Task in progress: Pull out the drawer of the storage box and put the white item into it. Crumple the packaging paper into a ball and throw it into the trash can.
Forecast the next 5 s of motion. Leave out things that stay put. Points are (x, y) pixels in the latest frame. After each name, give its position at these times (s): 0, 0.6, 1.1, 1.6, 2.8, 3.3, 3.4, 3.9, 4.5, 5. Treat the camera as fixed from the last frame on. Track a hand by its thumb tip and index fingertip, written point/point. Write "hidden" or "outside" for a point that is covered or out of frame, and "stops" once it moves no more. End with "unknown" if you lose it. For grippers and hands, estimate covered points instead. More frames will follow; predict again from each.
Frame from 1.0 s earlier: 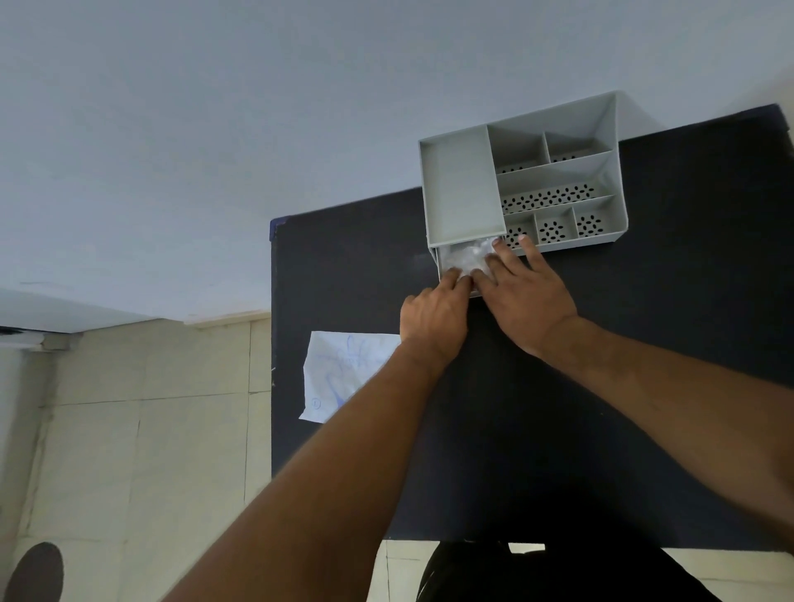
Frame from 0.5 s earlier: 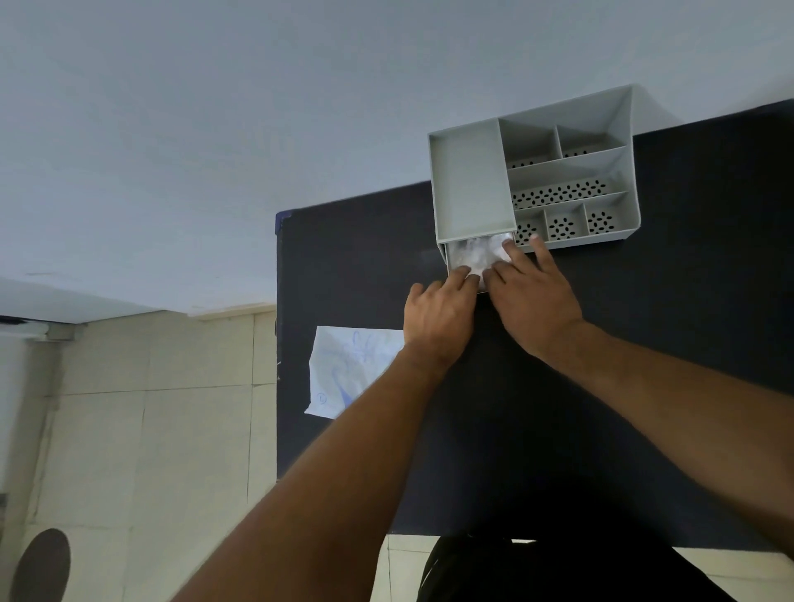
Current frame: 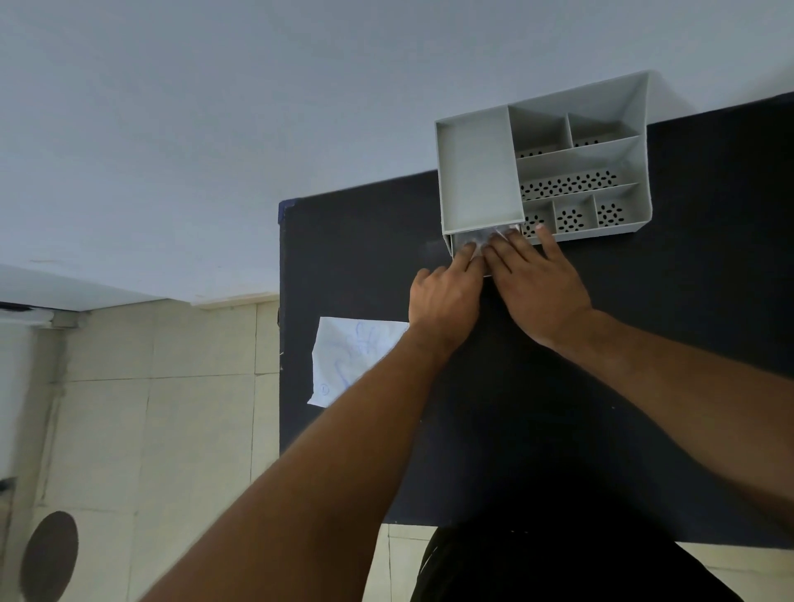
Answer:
gray storage box drawer: (485, 252) (490, 253) (489, 252) (490, 250) (485, 247) (486, 246) (486, 244) (482, 239) stops
white packaging paper with blue marks: (357, 360) (357, 360) (357, 360) (357, 360) (357, 360) (357, 360) (357, 360) (357, 360) (357, 360) (305, 411)
left hand: (468, 285)/(475, 258) (470, 279)/(488, 233) (474, 282)/(478, 242) (472, 269)/(490, 225) (459, 271)/(466, 249) (461, 270)/(486, 229) (458, 269)/(484, 231) (451, 257)/(467, 212) (455, 280)/(442, 234) (349, 404)/(328, 370)
right hand: (499, 281)/(490, 239) (509, 297)/(504, 261) (504, 288)/(500, 251) (512, 295)/(513, 245) (500, 272)/(496, 229) (510, 282)/(499, 243) (509, 272)/(502, 241) (506, 249)/(500, 193) (473, 290)/(478, 230) (364, 403)/(351, 352)

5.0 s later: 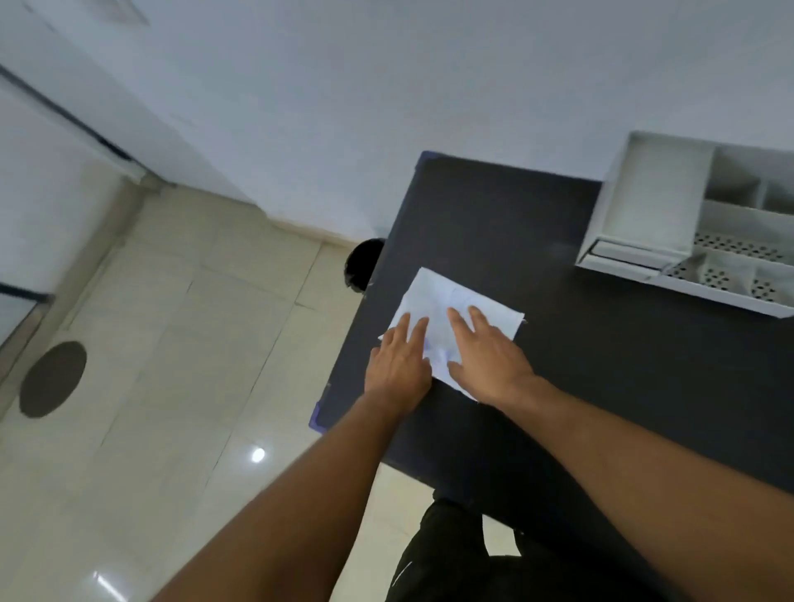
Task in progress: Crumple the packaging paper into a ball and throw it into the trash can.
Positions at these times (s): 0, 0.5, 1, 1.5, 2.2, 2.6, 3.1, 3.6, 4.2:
white packaging paper with blue marks: (447, 325) (408, 325) (345, 333) (332, 392) (136, 511) (54, 439) (85, 298) (246, 221) (343, 243)
left hand: (428, 352)/(420, 314) (421, 350)/(406, 310) (389, 336)/(372, 345) (353, 355)/(362, 350) (232, 432)/(223, 432) (160, 407)/(161, 402) (182, 310)/(171, 312) (260, 249)/(267, 235) (334, 265)/(334, 250)
right hand: (447, 357)/(452, 306) (434, 329)/(436, 337) (386, 336)/(378, 332) (380, 355)/(368, 344) (221, 441)/(228, 434) (158, 401)/(166, 389) (161, 301)/(172, 295) (296, 247)/(300, 241) (365, 264)/(378, 257)

